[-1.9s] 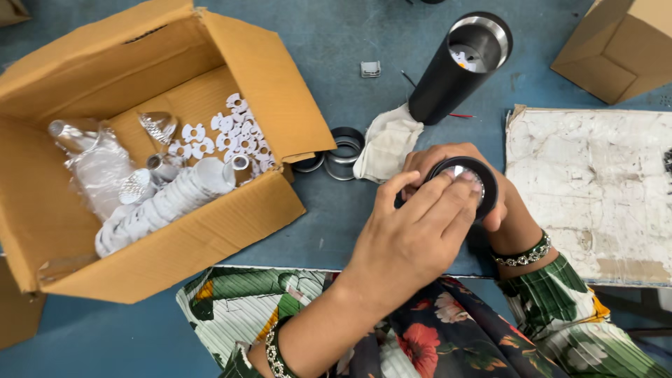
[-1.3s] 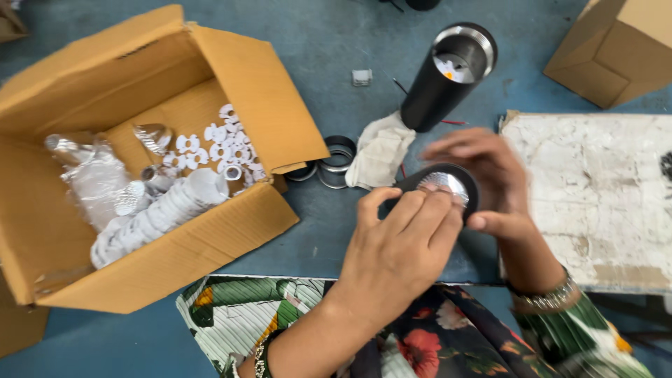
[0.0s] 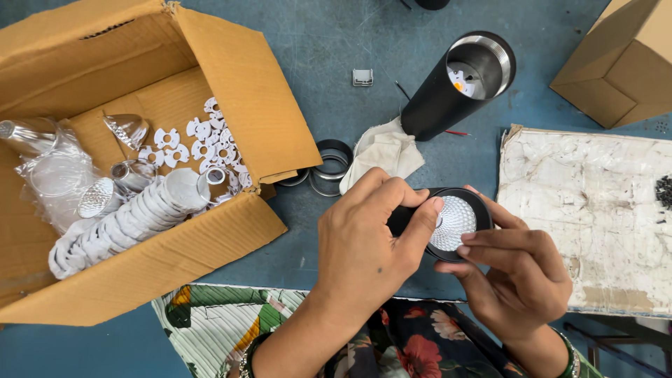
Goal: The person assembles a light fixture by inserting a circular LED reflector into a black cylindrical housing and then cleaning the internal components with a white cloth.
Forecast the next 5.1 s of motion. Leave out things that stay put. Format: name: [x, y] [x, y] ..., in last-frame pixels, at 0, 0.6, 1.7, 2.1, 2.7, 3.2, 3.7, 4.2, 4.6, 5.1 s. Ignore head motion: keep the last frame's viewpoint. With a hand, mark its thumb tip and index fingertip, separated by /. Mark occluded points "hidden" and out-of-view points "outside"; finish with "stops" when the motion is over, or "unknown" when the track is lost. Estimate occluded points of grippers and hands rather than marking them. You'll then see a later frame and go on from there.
black cylindrical light housing: [439, 223] [452, 251] [507, 284] [531, 215] [610, 75] [598, 104] stops
silver faceted reflector cone: [127, 130] [127, 130] [127, 130] [127, 130] [127, 130] [127, 130] [126, 115] [348, 242] [356, 206] [356, 217]
left hand: [438, 202]/[418, 201] [445, 201]/[422, 200] [445, 200]/[436, 190] [363, 236]/[364, 220] [342, 262]/[332, 275] [212, 254]/[209, 259] [145, 130]/[106, 96] [346, 289]/[345, 245] [140, 136]/[99, 111] [190, 167]/[192, 159]
right hand: [440, 255]/[470, 249] [438, 261]/[473, 239] [455, 275]/[490, 228] [459, 213]/[491, 177] [547, 91]/[610, 74] [526, 134]/[598, 116] [402, 174]/[475, 144] [390, 224]/[339, 186] [377, 190]/[344, 185] [388, 210]/[342, 186]

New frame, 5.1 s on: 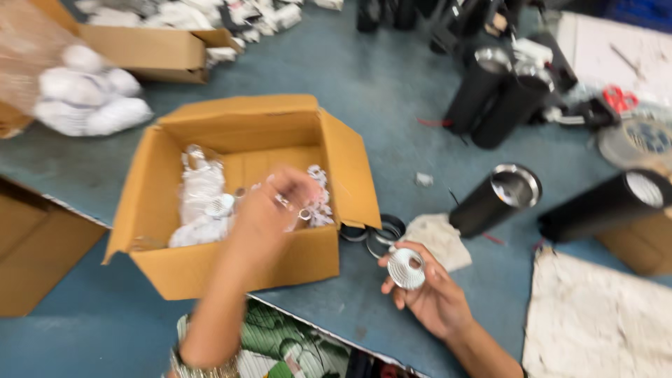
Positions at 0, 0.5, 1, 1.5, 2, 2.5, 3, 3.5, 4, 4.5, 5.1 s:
silver faceted reflector cone: [405, 269] [405, 283] [405, 279] [404, 280] [396, 277] [399, 281] [402, 279] [401, 274] [406, 277] [393, 283] [394, 283]
clear round lens: [286, 202] [384, 280] [386, 280] hidden hidden hidden hidden hidden hidden hidden hidden
left hand: [313, 198]/[314, 194] [380, 279]/[385, 257] [401, 299]/[391, 263] [400, 305]/[392, 261] [404, 298]/[386, 258] [398, 289]/[392, 262] [400, 280]/[392, 263] [401, 278]/[396, 260] [395, 279]/[396, 265] [387, 278]/[382, 274] [381, 275]/[379, 269]
right hand: [433, 266]/[397, 245] [435, 274]/[391, 262] [437, 273]/[392, 255] [438, 272]/[395, 261] [416, 273]/[390, 258] [402, 277]/[393, 258] [405, 274]/[392, 256] [414, 263]/[390, 254] [407, 266]/[393, 264] [403, 271]/[382, 266] [404, 264]/[378, 263]

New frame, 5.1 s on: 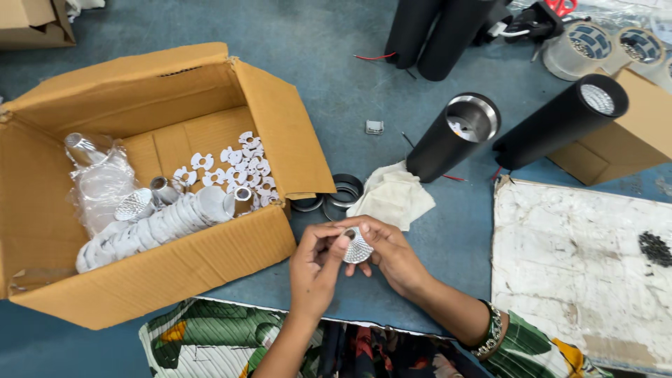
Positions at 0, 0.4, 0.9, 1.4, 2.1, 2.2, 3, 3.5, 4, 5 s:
black cylindrical light housing: [453, 138] [453, 138] [453, 138] [453, 138] [453, 138] [453, 138] [453, 138] [453, 138] [448, 136] [438, 224]
silver faceted reflector cone: [357, 246] [345, 249] [350, 248] [352, 244] [333, 265] [326, 269] [326, 270] [324, 270] [326, 272] [432, 229]
white cloth: [393, 196] [393, 196] [393, 196] [393, 196] [393, 196] [393, 196] [387, 204] [381, 208] [388, 186] [388, 186]
left hand: [343, 241]/[340, 234] [329, 245]/[329, 238] [333, 246]/[334, 235] [371, 270]/[340, 226] [347, 287]/[326, 243] [342, 288]/[321, 244] [342, 290]/[320, 247] [340, 290]/[319, 247] [333, 296]/[322, 250] [426, 270]/[424, 235]
right hand: [365, 225]/[338, 227] [358, 237]/[332, 228] [348, 262]/[333, 228] [351, 258]/[338, 227] [381, 229]/[373, 196] [389, 213]/[387, 187] [402, 207]/[398, 206] [400, 215]/[401, 206] [433, 147]/[470, 109] [407, 260]/[455, 192]

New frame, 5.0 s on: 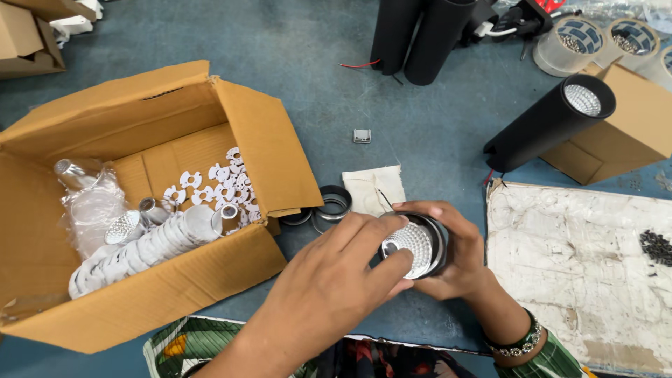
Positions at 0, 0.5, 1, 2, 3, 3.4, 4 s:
black cylindrical light housing: [419, 242] [410, 242] [409, 249] [419, 230] [422, 222] stops
silver faceted reflector cone: [407, 250] [410, 253] [412, 258] [425, 228] [430, 221] stops
left hand: [402, 291]/[398, 256] [393, 294]/[390, 273] [389, 300]/[394, 280] [409, 271]/[418, 250] [402, 248]/[411, 229] [403, 251]/[412, 234] [407, 251]/[410, 235]
right hand: [391, 277]/[433, 210] [392, 278]/[435, 241] [395, 280]/[440, 250] [410, 261]/[439, 240] [409, 261]/[450, 236] [412, 262]/[449, 233] [420, 264]/[439, 237]

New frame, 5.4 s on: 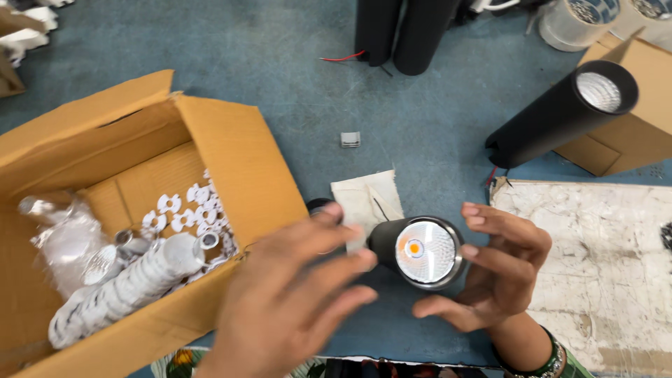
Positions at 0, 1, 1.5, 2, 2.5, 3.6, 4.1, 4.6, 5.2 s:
black cylindrical light housing: [416, 250] [411, 245] [411, 243] [425, 254] stops
black retaining ring: [321, 213] [324, 210] [386, 227] [432, 252] [432, 249] [433, 251] stops
left hand: [366, 293]/[362, 258] [329, 229]/[323, 194] [384, 282]/[385, 186] [426, 303]/[432, 222] [413, 271]/[429, 218] [403, 279]/[422, 223] [406, 289]/[430, 234] [427, 301]/[416, 224] [412, 294]/[435, 236]
right hand: [413, 311]/[473, 249] [389, 284]/[441, 251] [383, 287]/[403, 205] [395, 276]/[408, 208] [398, 271]/[410, 208] [400, 281]/[406, 213] [394, 269]/[404, 221] [397, 274]/[406, 208] [393, 277]/[405, 219]

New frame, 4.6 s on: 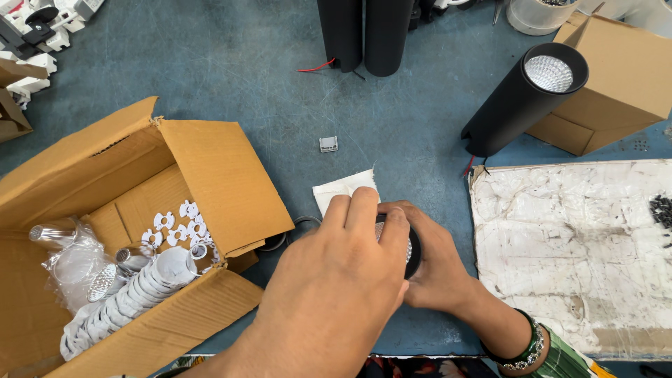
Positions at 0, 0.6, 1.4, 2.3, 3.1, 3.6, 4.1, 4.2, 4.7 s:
silver faceted reflector cone: [401, 246] [400, 247] [398, 250] [386, 251] [387, 252] [391, 259] [391, 258] [392, 258] [397, 258]
black retaining ring: [396, 248] [397, 250] [391, 250] [384, 255] [383, 258] [384, 260] stops
left hand: [398, 295]/[381, 223] [381, 289]/[397, 232] [400, 303]/[387, 226] [391, 308]/[391, 232] [383, 296]/[388, 237] [374, 300]/[401, 258] [392, 301]/[383, 224] [379, 298]/[393, 235] [403, 306]/[371, 218]
right hand: [377, 273]/[380, 208] [374, 275]/[380, 219] [370, 273]/[382, 212] [368, 272]/[378, 215] [362, 285]/[378, 217] [367, 272]/[378, 219] [362, 288]/[381, 222] [366, 271]/[377, 222] [368, 268]/[381, 215]

